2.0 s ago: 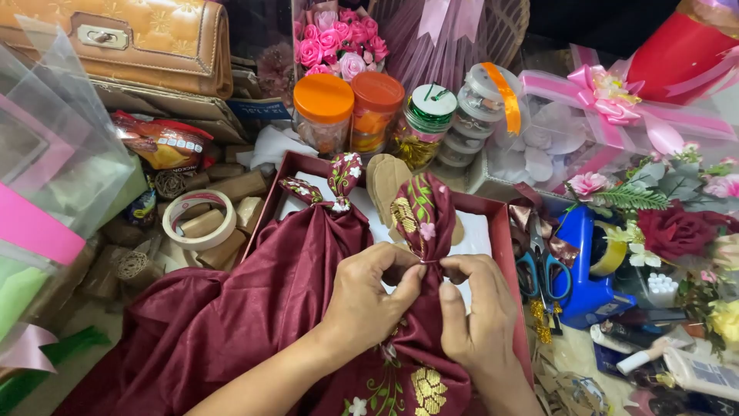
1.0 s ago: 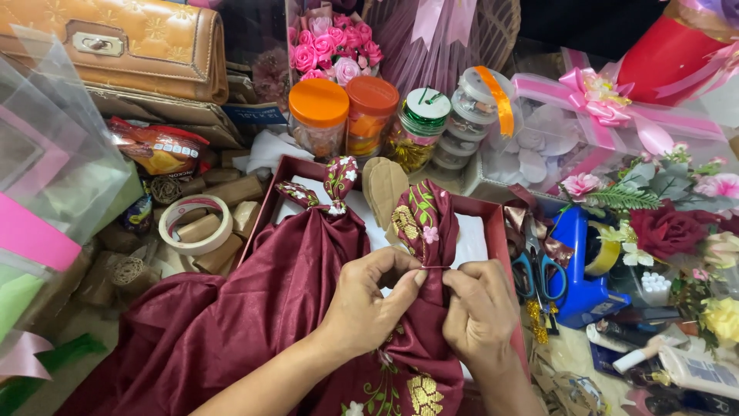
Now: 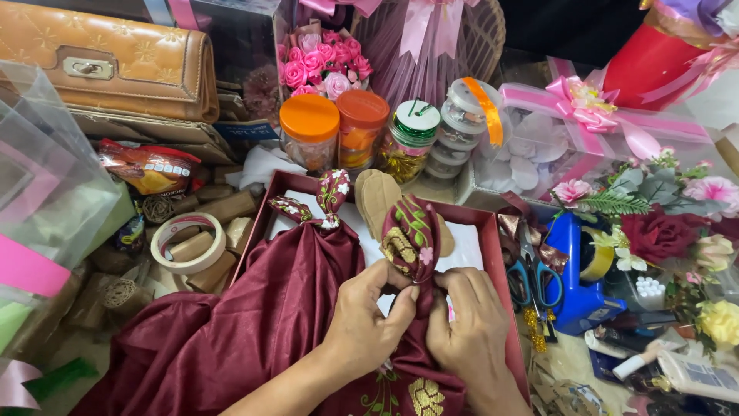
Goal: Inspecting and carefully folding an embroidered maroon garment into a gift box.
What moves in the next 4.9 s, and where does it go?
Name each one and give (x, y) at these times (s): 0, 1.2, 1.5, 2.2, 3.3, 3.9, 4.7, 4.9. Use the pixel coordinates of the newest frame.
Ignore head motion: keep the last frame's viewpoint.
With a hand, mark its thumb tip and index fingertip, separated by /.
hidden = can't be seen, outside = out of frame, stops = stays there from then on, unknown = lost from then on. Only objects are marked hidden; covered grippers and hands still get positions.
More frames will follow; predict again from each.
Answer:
embroidered maroon satin garment: (312, 324) (306, 323) (304, 324) (305, 323) (320, 324) (296, 323) (308, 322) (310, 322)
left hand: (411, 289)/(408, 297) (362, 251)/(405, 251) (369, 257)/(412, 260) (447, 335)/(441, 272) (454, 329)/(453, 314) (403, 262)/(423, 274) (437, 309)/(436, 344) (439, 311)/(433, 335)
right hand: (442, 294)/(437, 287) (427, 313)/(423, 317) (427, 315)/(418, 303) (469, 325)/(483, 240) (513, 285)/(471, 226) (405, 306)/(397, 283) (460, 291)/(441, 267) (451, 295)/(431, 277)

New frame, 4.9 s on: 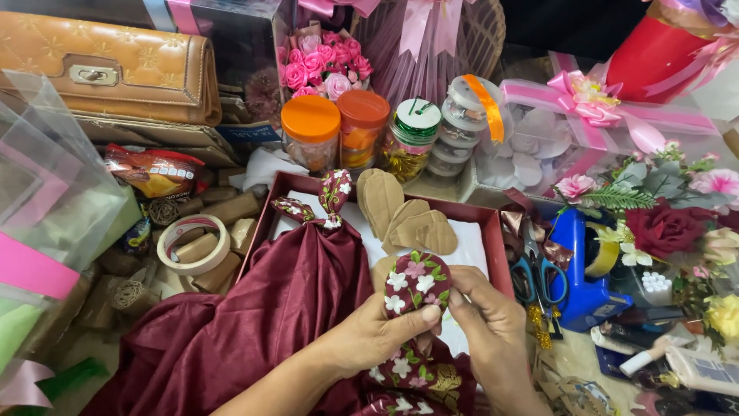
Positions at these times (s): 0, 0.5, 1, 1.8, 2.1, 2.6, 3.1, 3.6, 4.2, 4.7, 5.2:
embroidered maroon satin garment: (309, 321) (311, 321) (308, 321) (306, 322) (308, 318) (308, 322) (307, 325) (314, 317) (328, 322) stops
left hand: (437, 310)/(432, 333) (442, 306)/(423, 326) (449, 333)/(425, 336) (440, 330)/(409, 324) (438, 323)/(424, 322) (442, 318)/(436, 330) (444, 332)/(421, 351) (454, 327)/(430, 348) (450, 221)/(431, 235) (433, 239)/(430, 246) (435, 220)/(424, 242)
right hand: (449, 293)/(429, 275) (445, 291)/(436, 293) (459, 285)/(438, 245) (461, 271)/(461, 278) (465, 277)/(464, 275) (474, 272)/(451, 274) (490, 272)/(473, 278) (481, 270)/(448, 274) (459, 160)/(417, 161) (426, 189)/(401, 188) (426, 190)/(398, 190)

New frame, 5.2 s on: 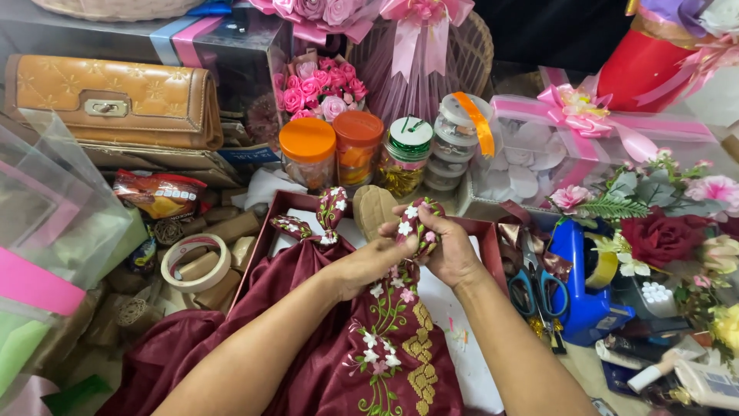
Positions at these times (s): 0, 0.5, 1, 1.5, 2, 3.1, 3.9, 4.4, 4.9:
embroidered maroon satin garment: (329, 337) (333, 338) (335, 340) (336, 339) (332, 340) (324, 352) (294, 356) (296, 354) (317, 371)
left hand: (428, 236)/(420, 259) (435, 252)/(432, 270) (433, 261)/(420, 274) (411, 235)/(409, 241) (406, 231)/(407, 232) (342, 180)/(354, 182) (181, 169)/(185, 149) (196, 207)/(210, 203) (284, 253)/(283, 248)
right hand: (420, 207)/(394, 208) (428, 204)/(401, 205) (436, 204)/(409, 201) (450, 192)/(422, 196) (411, 216)/(407, 206) (390, 253)/(368, 265) (473, 341)/(462, 317) (506, 399)/(488, 381) (505, 349)/(499, 325)

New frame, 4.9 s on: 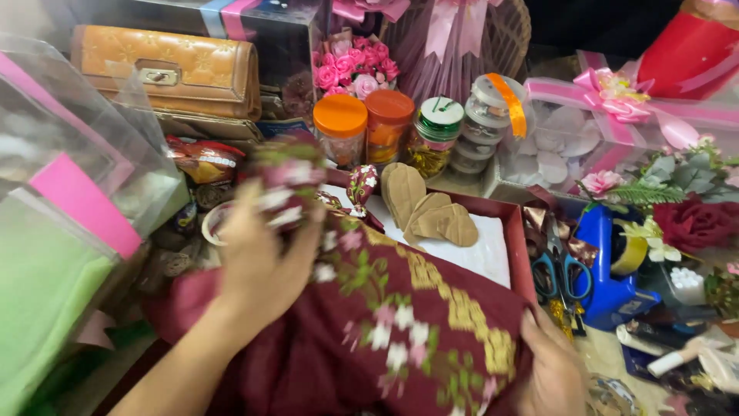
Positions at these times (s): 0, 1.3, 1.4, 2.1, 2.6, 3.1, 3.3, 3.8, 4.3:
embroidered maroon satin garment: (341, 324) (338, 312) (339, 312) (335, 326) (332, 349) (325, 341) (330, 335) (331, 330) (332, 322)
left hand: (316, 210)/(314, 207) (369, 219)/(382, 206) (369, 217)/(374, 205) (361, 215)/(358, 188) (392, 299)/(386, 261) (375, 249)/(350, 243) (383, 251)/(369, 235) (384, 265)/(385, 245) (375, 235)/(376, 220)
right hand: (520, 318)/(515, 299) (507, 314)/(519, 269) (506, 314)/(510, 274) (498, 313)/(488, 288) (495, 314)/(489, 287) (501, 321)/(493, 291) (506, 322)/(496, 291) (544, 307)/(509, 288) (517, 286)/(497, 267)

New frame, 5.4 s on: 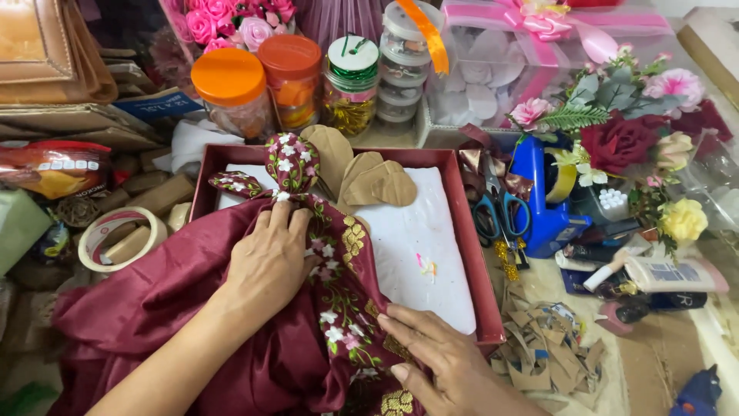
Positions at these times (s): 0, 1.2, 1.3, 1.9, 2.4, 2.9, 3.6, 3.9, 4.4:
embroidered maroon satin garment: (283, 318) (260, 342) (258, 341) (273, 334) (261, 329) (296, 325) (283, 354) (289, 345) (281, 337)
left hand: (314, 260)/(307, 208) (296, 289)/(306, 268) (322, 273)/(321, 253) (391, 212)/(388, 184) outside unknown
right hand: (395, 365)/(378, 314) (362, 259)/(373, 227) (388, 246)/(388, 230) (394, 223)/(385, 232) (397, 241)/(389, 246) (401, 254)/(394, 255) (378, 229)/(369, 229) (391, 221)/(379, 226) (432, 343)/(435, 334)

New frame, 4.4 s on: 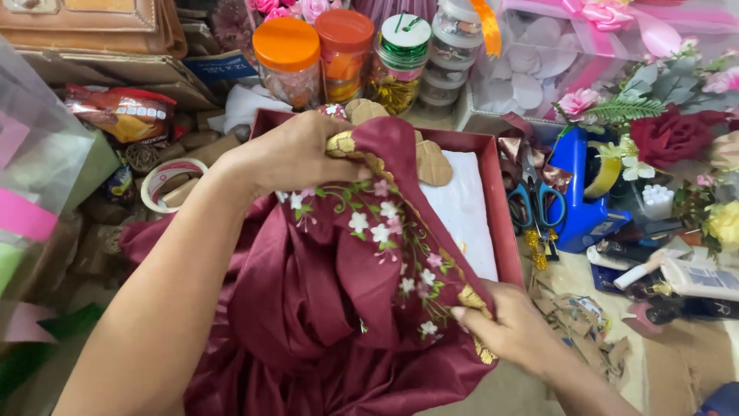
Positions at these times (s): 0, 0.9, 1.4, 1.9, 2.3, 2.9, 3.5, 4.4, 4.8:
embroidered maroon satin garment: (318, 283) (326, 265) (360, 292) (332, 281) (329, 302) (337, 297) (333, 297) (331, 291) (336, 285)
small rounded cardboard cutout: hidden hidden hidden (373, 89) (457, 166) hidden hidden hidden hidden
left hand: (367, 180)/(361, 177) (341, 126)/(352, 94) (340, 215)/(372, 165) (358, 107)/(381, 102) (435, 168)/(460, 127) (450, 242)/(453, 246) (459, 202)/(454, 244) (466, 244)/(477, 206) (463, 252)/(472, 237)
right hand: (457, 309)/(459, 304) (499, 324)/(489, 309) (607, 237)/(566, 220) (543, 343)/(487, 354) (487, 320)/(413, 309) (450, 190)/(430, 184) (448, 173)/(446, 181) (475, 164)/(467, 184) (502, 147)/(494, 159)

